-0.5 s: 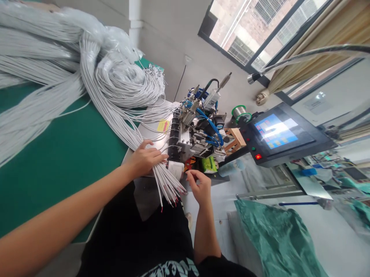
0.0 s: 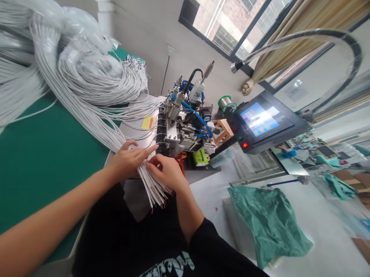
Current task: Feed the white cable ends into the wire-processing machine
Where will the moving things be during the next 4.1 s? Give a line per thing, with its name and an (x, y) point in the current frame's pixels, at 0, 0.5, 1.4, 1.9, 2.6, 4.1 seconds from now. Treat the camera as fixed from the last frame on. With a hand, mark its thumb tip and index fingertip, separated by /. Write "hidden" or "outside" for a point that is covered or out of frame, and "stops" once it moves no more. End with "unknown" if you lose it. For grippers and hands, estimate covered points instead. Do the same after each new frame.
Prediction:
bundle of white cables: (138, 164) (137, 163) (138, 163) (141, 162) (150, 161) (150, 159)
single white cable: (148, 162) (151, 159) (160, 158) (158, 156) (166, 154) (166, 154)
left hand: (147, 160)/(158, 148) (147, 159)/(157, 151) (147, 158)/(150, 159) (152, 156)/(152, 158) (158, 152)/(158, 156) (154, 153)/(162, 153)
right hand: (148, 167)/(148, 165) (155, 163)/(158, 168) (167, 163)/(167, 162) (167, 155)/(163, 155) (175, 156)/(173, 157) (173, 153)/(174, 159)

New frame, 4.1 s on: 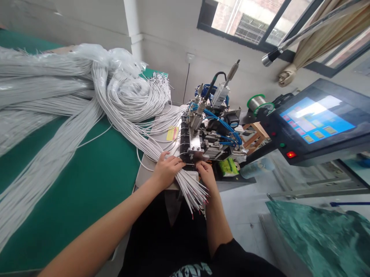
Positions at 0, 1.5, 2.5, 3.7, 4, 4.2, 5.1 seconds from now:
bundle of white cables: (175, 171) (169, 170) (170, 170) (176, 161) (175, 160) (171, 162) (169, 165)
single white cable: hidden hidden hidden (196, 159) (191, 163) (192, 166) (185, 172)
left hand: (178, 165)/(185, 165) (174, 169)/(181, 163) (174, 169)/(183, 167) (184, 165)/(184, 164) (181, 161)/(181, 159) stops
right hand: (197, 164)/(199, 170) (223, 170)/(231, 164) (227, 176)/(223, 175) unknown

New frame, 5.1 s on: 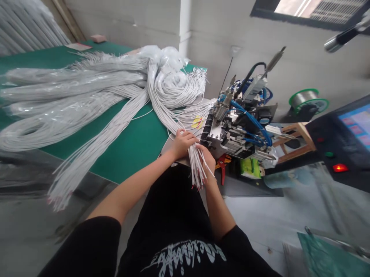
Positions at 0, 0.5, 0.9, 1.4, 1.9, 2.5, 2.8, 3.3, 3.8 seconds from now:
single white cable: (201, 155) (201, 156) (207, 154) (210, 153) (204, 152) stops
left hand: (196, 143)/(197, 143) (196, 144)/(197, 144) (197, 146)/(201, 145) (197, 151)/(201, 151) (194, 149)/(194, 149) (194, 151)/(194, 150) (194, 151)/(195, 151) (193, 151)/(194, 151) (190, 148)/(199, 149)
right hand: (199, 154)/(195, 146) (200, 157)/(194, 147) (204, 153)/(200, 149) (222, 154)/(219, 153) (218, 154)/(213, 152) stops

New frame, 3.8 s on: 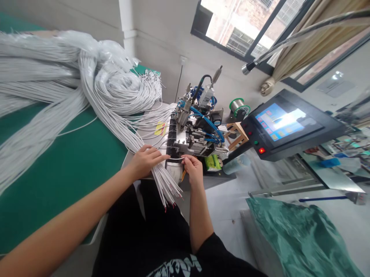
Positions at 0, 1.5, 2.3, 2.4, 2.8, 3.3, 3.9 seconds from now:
single white cable: (175, 159) (173, 158) (172, 148) (172, 148) (172, 148) hidden hidden
left hand: (158, 159)/(167, 158) (158, 161)/(165, 158) (157, 162)/(164, 159) (157, 162)/(164, 160) (157, 161)/(164, 160) (159, 160)/(167, 162) (161, 167)/(171, 164)
right hand: (185, 158)/(181, 158) (182, 159)/(182, 164) (208, 165)/(216, 161) (208, 166)/(215, 162) (208, 162)/(218, 160) (207, 167)/(204, 168) (188, 183)/(186, 178)

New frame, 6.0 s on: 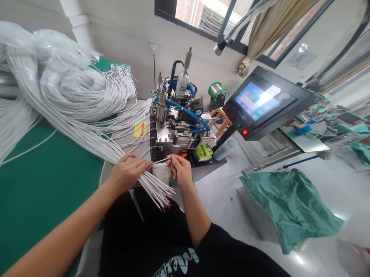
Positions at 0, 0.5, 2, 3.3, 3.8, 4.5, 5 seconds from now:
single white cable: (161, 161) (161, 157) (162, 155) (153, 147) hidden hidden hidden
single white cable: hidden hidden hidden (164, 183) (166, 170) (159, 160) (159, 157)
left hand: (149, 167)/(152, 165) (146, 166)/(154, 160) (146, 167)/(153, 157) (146, 166)/(152, 162) (148, 172)/(155, 169) (143, 161)/(146, 164) (141, 161)/(148, 160)
right hand: (173, 157)/(168, 157) (169, 159)/(168, 159) (168, 155)/(169, 160) (174, 190)/(175, 191) (178, 168)/(177, 171) (171, 155)/(167, 155) (169, 155)/(170, 158)

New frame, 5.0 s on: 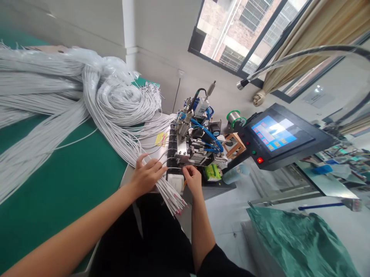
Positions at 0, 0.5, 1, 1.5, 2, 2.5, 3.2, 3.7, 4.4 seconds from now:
single white cable: hidden hidden (178, 175) (180, 178) (177, 175) (177, 175) (175, 168) (175, 167) (173, 159)
left hand: (160, 170)/(166, 169) (159, 170)/(166, 169) (161, 171)/(168, 173) (165, 176)/(173, 174) (166, 175)/(165, 177) (162, 172)/(167, 174) (159, 169)/(167, 169) stops
right hand: (184, 169)/(183, 172) (182, 169)/(183, 173) (191, 177)/(190, 183) (187, 180)/(183, 177) (190, 173)/(186, 172) (188, 172)/(183, 171) (183, 168)/(183, 174) (182, 169)/(182, 174) (186, 190)/(185, 193)

